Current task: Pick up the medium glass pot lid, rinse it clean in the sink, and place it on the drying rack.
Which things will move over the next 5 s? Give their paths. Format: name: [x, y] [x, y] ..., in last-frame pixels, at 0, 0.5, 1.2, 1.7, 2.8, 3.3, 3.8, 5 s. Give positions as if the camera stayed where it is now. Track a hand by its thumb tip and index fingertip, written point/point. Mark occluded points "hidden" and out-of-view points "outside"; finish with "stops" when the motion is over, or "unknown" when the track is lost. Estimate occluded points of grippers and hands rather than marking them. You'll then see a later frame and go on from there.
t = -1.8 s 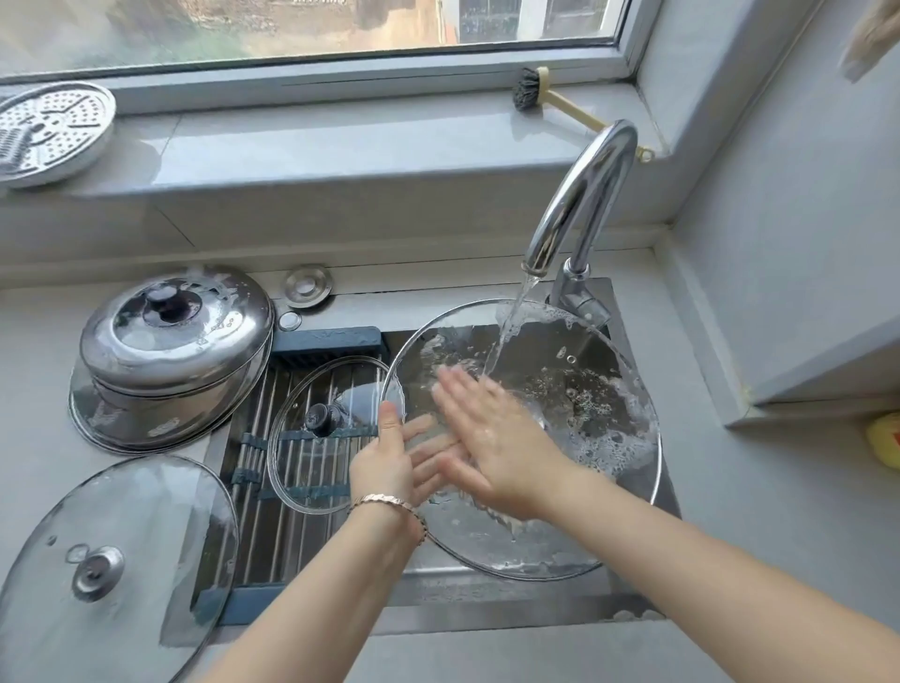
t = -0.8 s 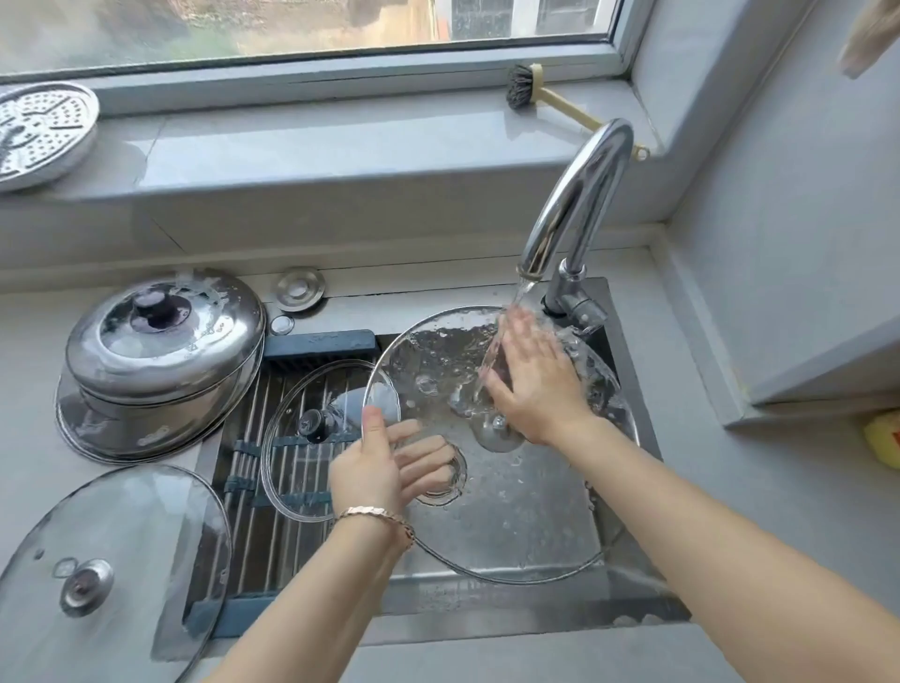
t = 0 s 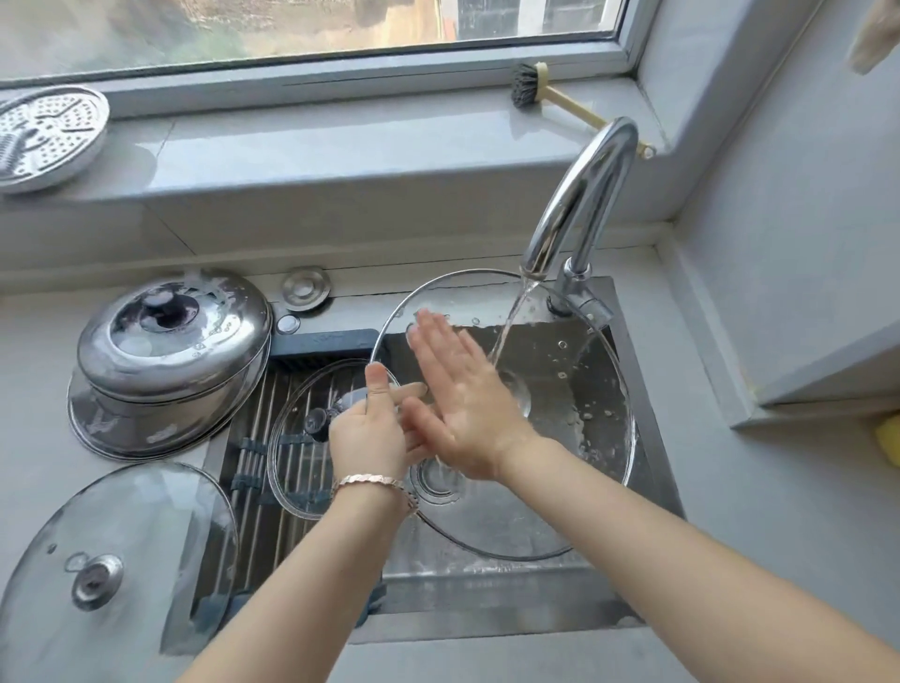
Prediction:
medium glass pot lid with round steel knob: [503, 413] [523, 402] [436, 352] [468, 438] [462, 439] [543, 445] [475, 446] [543, 423]
left hand: [376, 356]/[425, 381] [378, 358]/[429, 395] [312, 346]/[368, 365] [341, 406]/[397, 428] [401, 409]/[414, 425] [414, 409]/[423, 421] [359, 385]/[380, 388] [437, 382]/[448, 402]
right hand: [404, 397]/[410, 323] [393, 367]/[398, 294] [450, 522]/[421, 466] [581, 391]/[546, 401] [464, 460]/[479, 397] [560, 383]/[555, 384] [569, 421]/[561, 426] [637, 399]/[635, 429]

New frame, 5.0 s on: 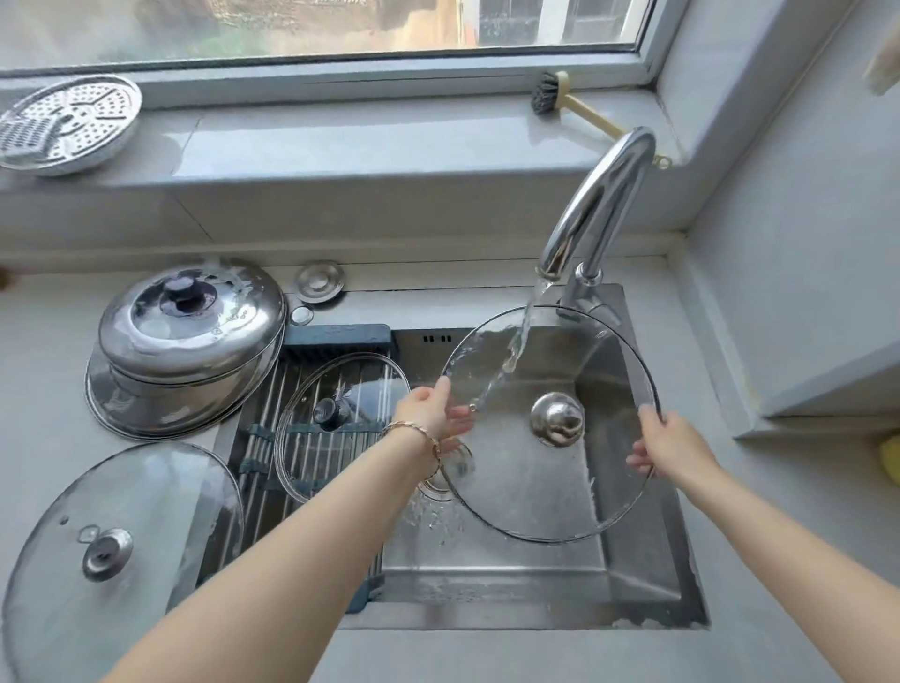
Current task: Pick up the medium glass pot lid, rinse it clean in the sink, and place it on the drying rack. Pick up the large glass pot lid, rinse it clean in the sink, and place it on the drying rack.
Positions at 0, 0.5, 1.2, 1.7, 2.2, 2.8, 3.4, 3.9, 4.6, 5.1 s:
medium glass pot lid with round steel knob: [548, 423] [521, 433] [453, 426] [449, 449] [461, 455] [353, 464] [334, 459] stops
large glass pot lid with wire loop handle: [121, 559] [121, 559] [121, 559] [121, 559] [121, 559] [121, 559] [121, 559] [123, 571] [95, 604] [422, 518]
left hand: [446, 377]/[455, 397] [547, 349]/[525, 369] [452, 356]/[437, 376] [442, 363]/[431, 397] [330, 499]/[337, 498] [186, 538]/[202, 534] [161, 539]/[176, 535] [96, 553]/[118, 520] [75, 563]/[85, 575] [394, 479]/[374, 463]
right hand: [642, 404]/[639, 434] [570, 463]/[569, 469] [554, 340]/[564, 323] [480, 446]/[481, 429] [489, 452]/[490, 441] [311, 460]/[326, 436] [290, 468]/[307, 448] [273, 521]/[282, 510] [271, 512]/[285, 501] [556, 444]/[538, 479]

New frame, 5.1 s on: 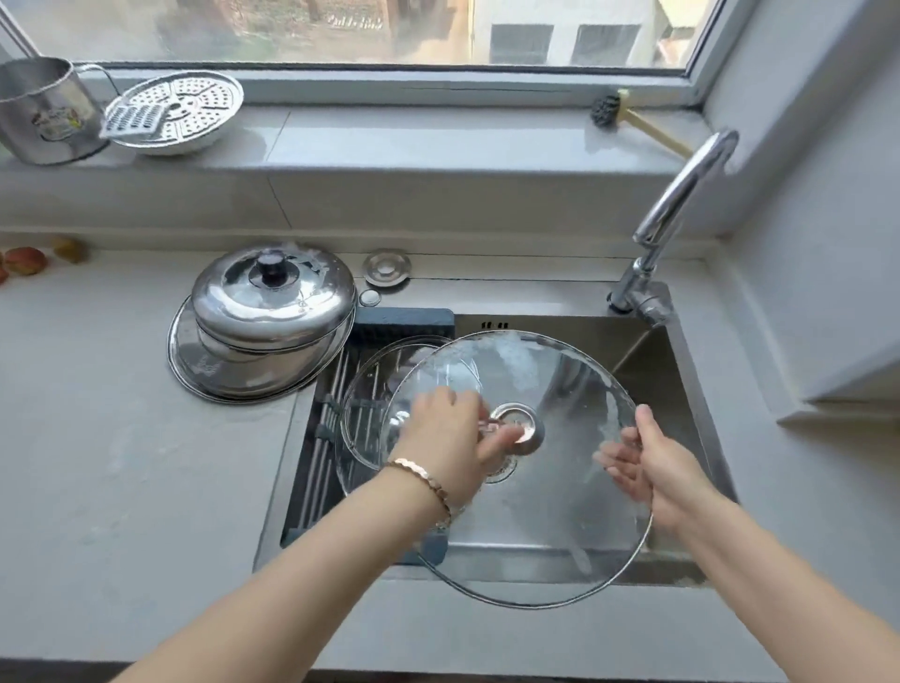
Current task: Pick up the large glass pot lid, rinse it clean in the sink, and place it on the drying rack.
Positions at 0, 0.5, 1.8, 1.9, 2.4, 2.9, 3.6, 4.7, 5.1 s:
large glass pot lid with wire loop handle: [517, 465] [607, 423] [583, 372] [579, 373] [563, 363] [555, 364] [609, 393] [602, 387] [583, 358]
chrome faucet handle: [654, 310] [654, 310] [657, 305] [661, 307] [672, 300] stops
left hand: [510, 418]/[480, 410] [492, 346]/[527, 391] [483, 315]/[518, 352] [478, 317]/[516, 354] [464, 332]/[508, 364] [457, 334]/[502, 366] [513, 329]/[546, 375] [519, 325]/[551, 375] [497, 304]/[524, 351]
right hand: [636, 404]/[621, 434] [716, 372]/[706, 398] [654, 315]/[643, 340] [650, 309]/[664, 323] [571, 363]/[607, 331] [590, 348]/[630, 326] [581, 313]/[582, 275] [618, 304]/[632, 301] [526, 380]/[509, 342]

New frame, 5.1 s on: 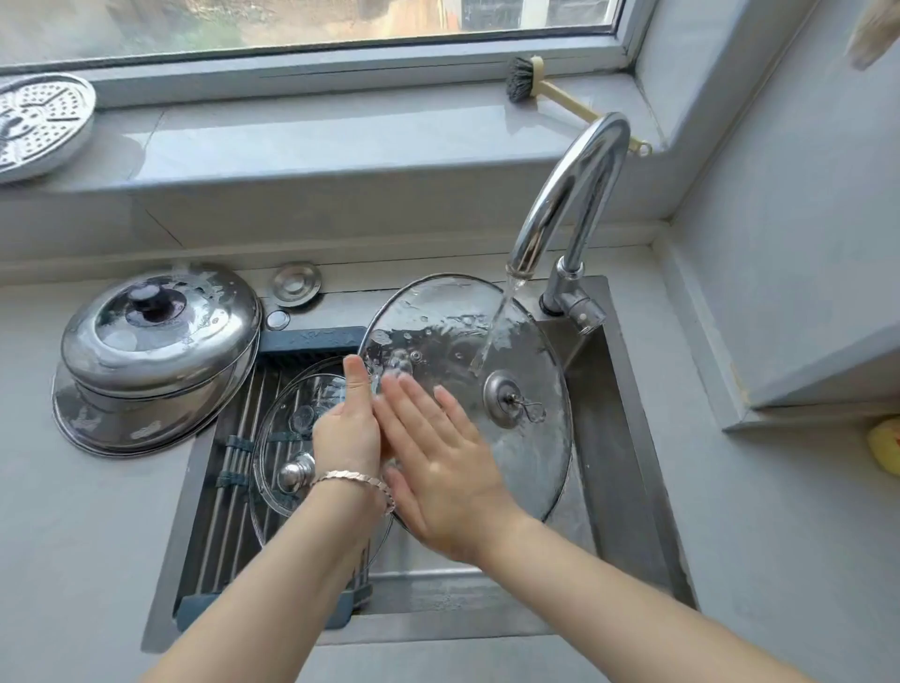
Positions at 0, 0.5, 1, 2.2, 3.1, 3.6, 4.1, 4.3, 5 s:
large glass pot lid with wire loop handle: [467, 404] [459, 400] [442, 401] [610, 473] [509, 447] [492, 435] [493, 436] [488, 440] [530, 492]
left hand: [357, 350]/[396, 402] [349, 339]/[398, 392] [321, 352]/[377, 398] [452, 452]/[451, 482] [376, 411]/[427, 428] [365, 403]/[416, 423] [367, 397]/[412, 417] [366, 398]/[409, 423] [419, 444]/[446, 465]
right hand: [387, 445]/[380, 391] [396, 452]/[387, 388] [415, 504]/[397, 439] [661, 400]/[644, 386] [470, 492]/[481, 426] [438, 509]/[428, 429] [469, 513]/[435, 464] [526, 447]/[543, 381] [432, 447]/[445, 371]

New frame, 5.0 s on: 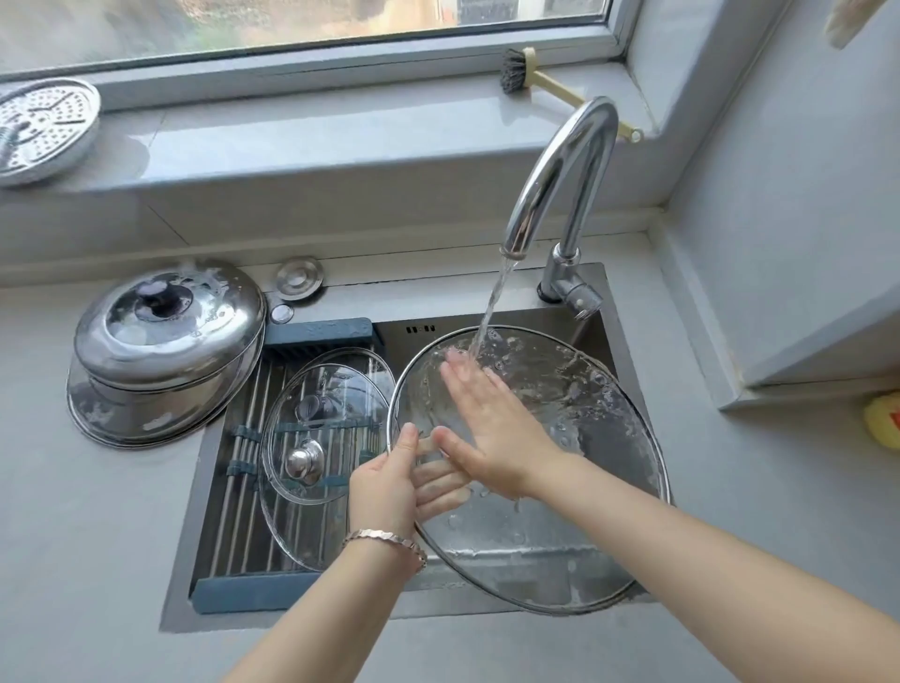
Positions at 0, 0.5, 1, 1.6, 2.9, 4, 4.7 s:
large glass pot lid with wire loop handle: [529, 468] [528, 464] [437, 426] [512, 448] [482, 443] [460, 433] [459, 361]
left hand: [421, 424]/[447, 444] [423, 419]/[445, 441] [415, 352]/[392, 408] [395, 443]/[428, 462] [412, 437]/[417, 426] [361, 376]/[380, 376] [337, 393]/[366, 404]
right hand: [433, 426]/[445, 356] [425, 412]/[440, 349] [548, 440]/[559, 442] [597, 356]/[594, 385] [443, 547]/[442, 449] [553, 434]/[545, 427] [553, 275]/[546, 271]

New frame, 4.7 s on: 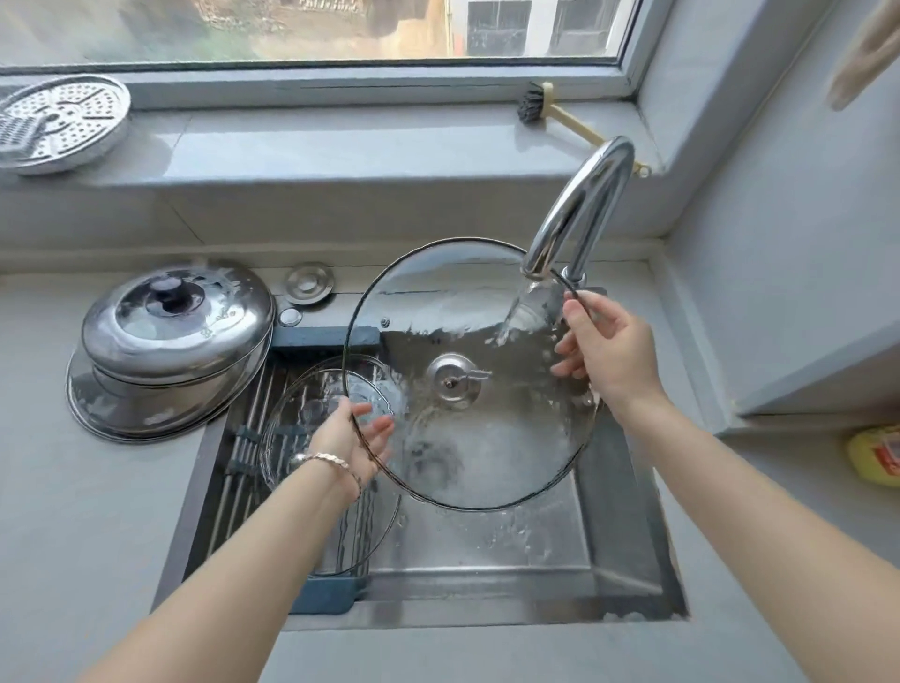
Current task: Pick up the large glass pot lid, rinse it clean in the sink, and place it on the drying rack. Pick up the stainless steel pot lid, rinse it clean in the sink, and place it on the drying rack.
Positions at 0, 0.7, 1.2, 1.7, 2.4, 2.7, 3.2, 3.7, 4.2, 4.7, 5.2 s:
large glass pot lid with wire loop handle: [471, 373] [472, 439] [496, 415] [470, 432] [433, 437] [460, 424] [426, 452] [316, 443] [295, 440] stops
domed stainless steel pot lid with black knob: [177, 321] [177, 321] [177, 321] [177, 321] [177, 321] [177, 321] [177, 321] [177, 321] [177, 321] [178, 321] [209, 321]
left hand: [347, 398]/[375, 410] [410, 346]/[413, 378] [510, 352]/[487, 379] [463, 368]/[439, 390] [388, 353]/[395, 402] [318, 410]/[337, 430] [258, 495]/[269, 483] [264, 490]/[253, 467] [254, 492]/[261, 493] [182, 297]/[185, 267] [198, 298]/[196, 274]
right hand: [567, 297]/[561, 293] [559, 435]/[551, 440] [575, 358]/[563, 352] [530, 384]/[523, 364] [492, 442]/[492, 461] [513, 440]/[519, 457] [448, 417]/[448, 450] [308, 412]/[302, 425] [274, 422]/[275, 437] [232, 360]/[255, 368] [299, 333]/[318, 356]

